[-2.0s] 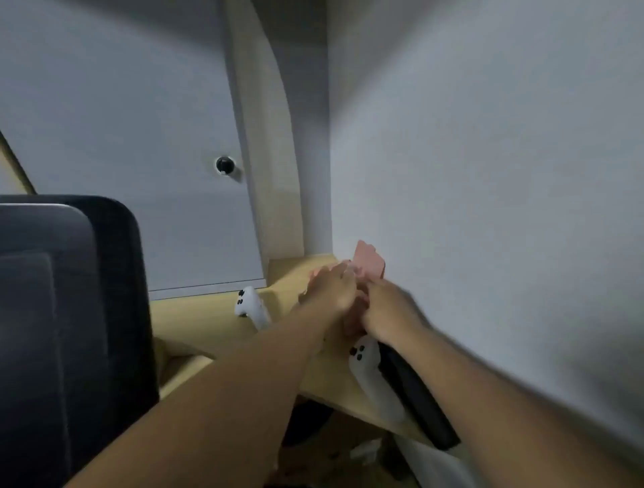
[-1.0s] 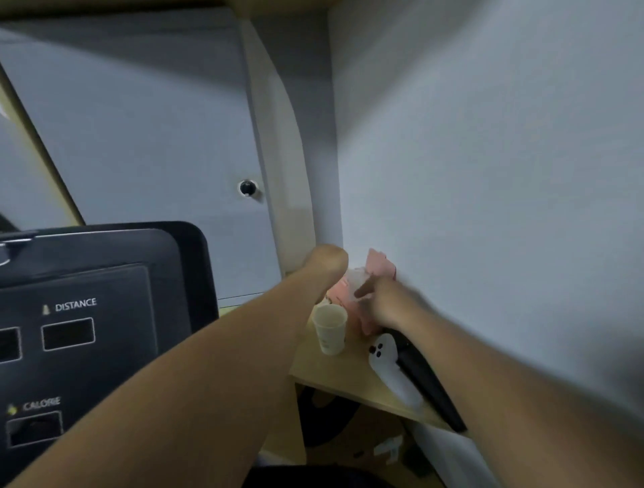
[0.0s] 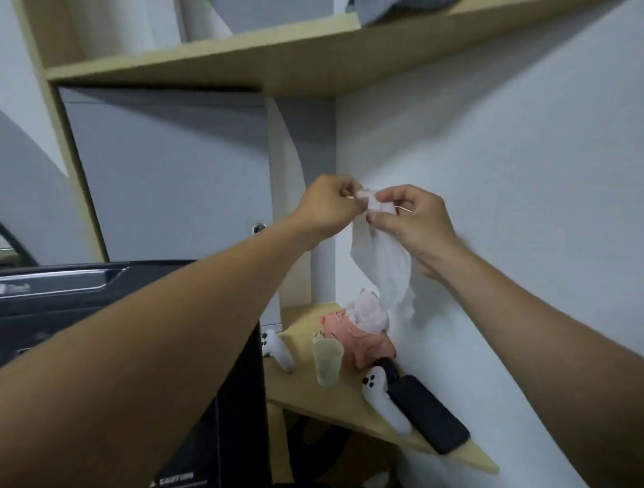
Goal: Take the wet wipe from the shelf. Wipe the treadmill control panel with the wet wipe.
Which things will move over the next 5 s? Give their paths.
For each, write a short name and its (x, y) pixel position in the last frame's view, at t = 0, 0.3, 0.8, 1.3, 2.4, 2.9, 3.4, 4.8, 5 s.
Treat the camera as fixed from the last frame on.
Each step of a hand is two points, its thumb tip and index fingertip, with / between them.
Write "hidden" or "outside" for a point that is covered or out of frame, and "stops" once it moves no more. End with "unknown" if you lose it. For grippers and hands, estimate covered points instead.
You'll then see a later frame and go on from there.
white wet wipe: (383, 257) (288, 274) outside outside outside outside outside outside outside
left hand: (364, 204)/(364, 208) (253, 202)/(240, 212) outside outside outside outside outside outside outside
right hand: (368, 220)/(378, 201) (294, 229)/(294, 196) outside/(4, 367) (38, 295)/(48, 303) outside outside outside outside outside

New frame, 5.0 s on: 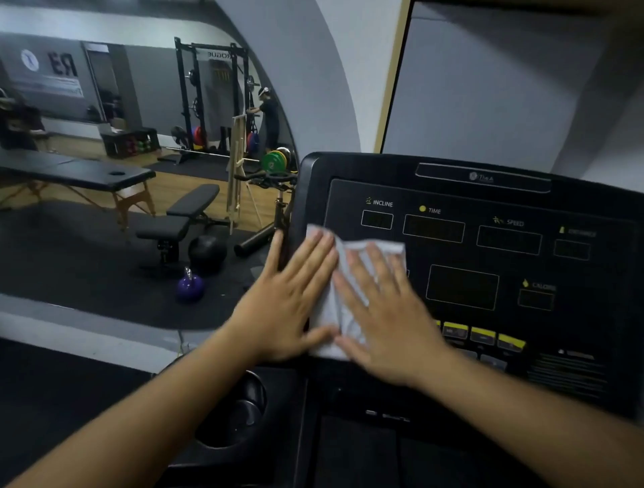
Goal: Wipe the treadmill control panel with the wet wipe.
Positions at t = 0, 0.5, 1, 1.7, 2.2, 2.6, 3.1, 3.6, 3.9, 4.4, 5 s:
white wet wipe: (344, 292) (362, 271) (388, 229) (436, 263) (460, 247) (465, 322) (494, 338) (544, 339) (590, 271) (600, 337) (606, 363)
left hand: (339, 321)/(329, 247) (357, 286)/(347, 222) (380, 239)/(372, 180) (425, 286)/(427, 217) (453, 260)/(453, 199) (461, 358)/(456, 279) (490, 385)/(481, 293) (545, 378)/(535, 289) (599, 304)/(588, 215) (605, 369)/(612, 286) (597, 390)/(616, 316)
right hand: (336, 330)/(341, 267) (355, 294)/(361, 233) (380, 249)/(386, 190) (421, 292)/(435, 228) (450, 266)/(469, 203) (458, 363)/(470, 288) (491, 381)/(499, 303) (538, 372)/(547, 296) (582, 299)/(598, 227) (587, 360)/(608, 303) (591, 378)/(615, 326)

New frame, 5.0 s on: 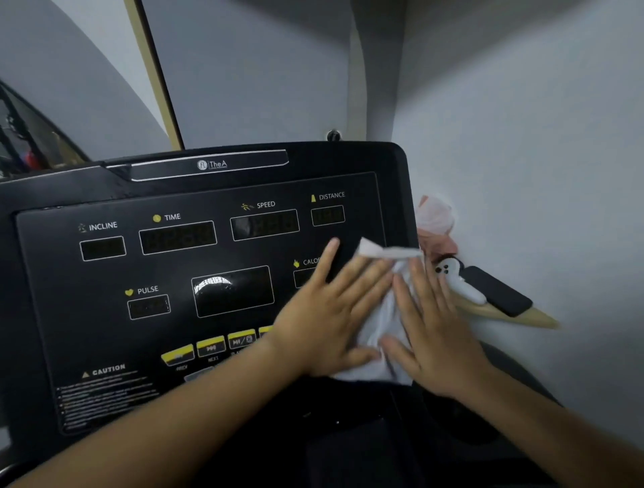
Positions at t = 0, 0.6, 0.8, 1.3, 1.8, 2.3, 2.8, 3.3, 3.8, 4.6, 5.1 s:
white wet wipe: (387, 312) (345, 248) (315, 181) (290, 177) (283, 178) (281, 177) (235, 177) (174, 207) (123, 273) (68, 284) (71, 261)
left hand: (382, 342)/(385, 266) (335, 274)/(329, 209) (312, 208)/(303, 153) (295, 200)/(276, 140) (288, 201)/(264, 138) (282, 199)/(255, 134) (238, 194)/(206, 130) (180, 238)/(134, 163) (131, 312)/(74, 233) (91, 317)/(27, 239) (101, 314)/(29, 214)
right hand: (380, 330)/(394, 272) (343, 269)/(351, 207) (315, 201)/(325, 145) (296, 192)/(295, 138) (287, 186)/(288, 134) (286, 184)/(290, 134) (246, 187)/(246, 134) (192, 222)/(187, 160) (153, 286)/(132, 221) (101, 332)/(80, 266) (89, 311)/(70, 243)

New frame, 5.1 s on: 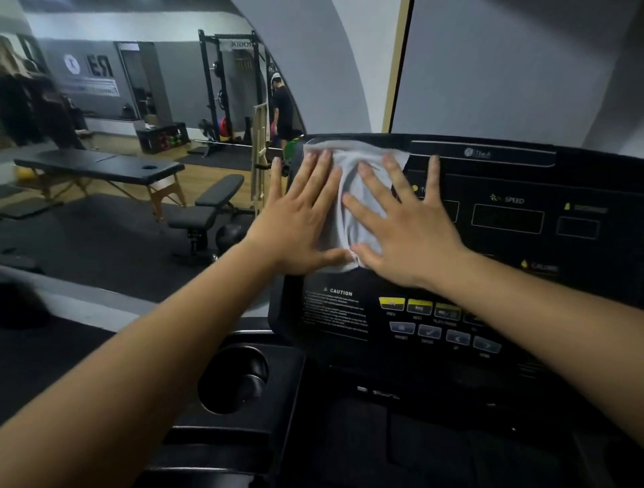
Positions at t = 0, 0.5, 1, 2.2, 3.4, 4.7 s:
white wet wipe: (348, 204) (381, 204) (433, 230) (542, 226) (547, 289) (633, 206)
left hand: (357, 249)/(333, 163) (384, 246)/(365, 165) (435, 278)/(417, 182) (539, 273)/(520, 183) (535, 340)/(521, 242) (524, 314)/(515, 245)
right hand: (350, 244)/(346, 191) (382, 235)/(378, 180) (433, 267)/(435, 209) (532, 266)/(547, 201) (512, 300)/(541, 246) (580, 207)/(612, 156)

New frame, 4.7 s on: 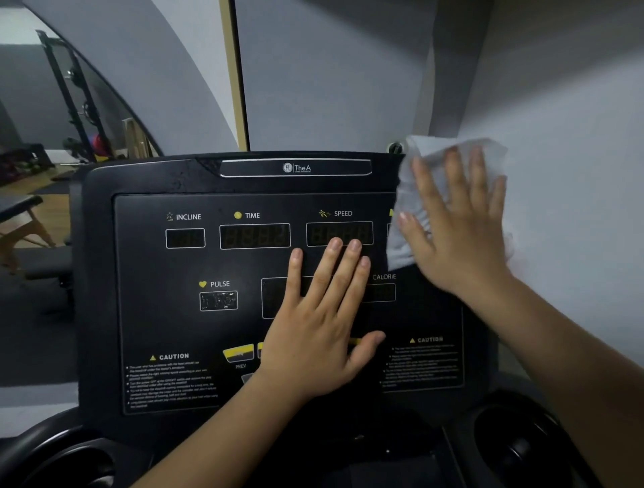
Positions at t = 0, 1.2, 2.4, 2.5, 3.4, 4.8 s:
white wet wipe: (443, 203) (434, 218) (441, 253) (433, 316) (375, 384) (441, 251)
left hand: (376, 327)/(356, 257) (247, 251)/(227, 200) (244, 249)/(221, 194) (245, 250)/(221, 192) (329, 460)/(342, 432) (362, 341)/(361, 295)
right hand: (404, 211)/(420, 158) (393, 224)/(421, 177) (410, 267)/(441, 227) (398, 330)/(426, 291) (323, 441)/(327, 367) (411, 268)/(414, 229)

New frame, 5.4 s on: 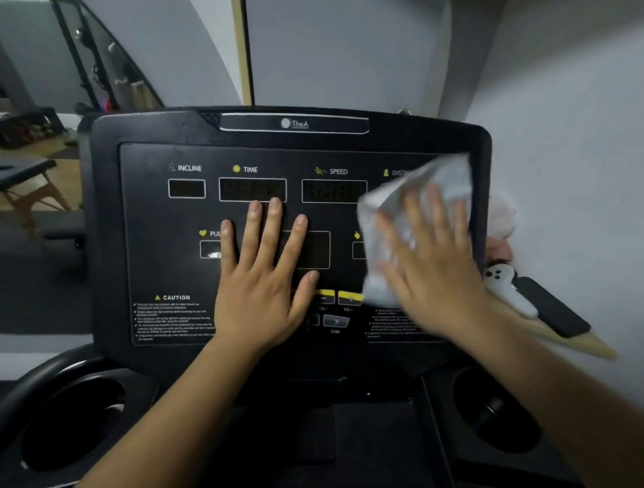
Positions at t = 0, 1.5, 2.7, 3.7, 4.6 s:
white wet wipe: (415, 229) (378, 211) (280, 315) (263, 181) (210, 280)
left hand: (310, 267)/(296, 215) (306, 266)/(293, 216) (227, 245)/(226, 202) (172, 230)/(167, 190) (135, 269)/(132, 228)
right hand: (384, 256)/(380, 209) (354, 236)/(345, 185) (300, 357)/(266, 335) (229, 210)/(210, 162) (188, 292)/(168, 261)

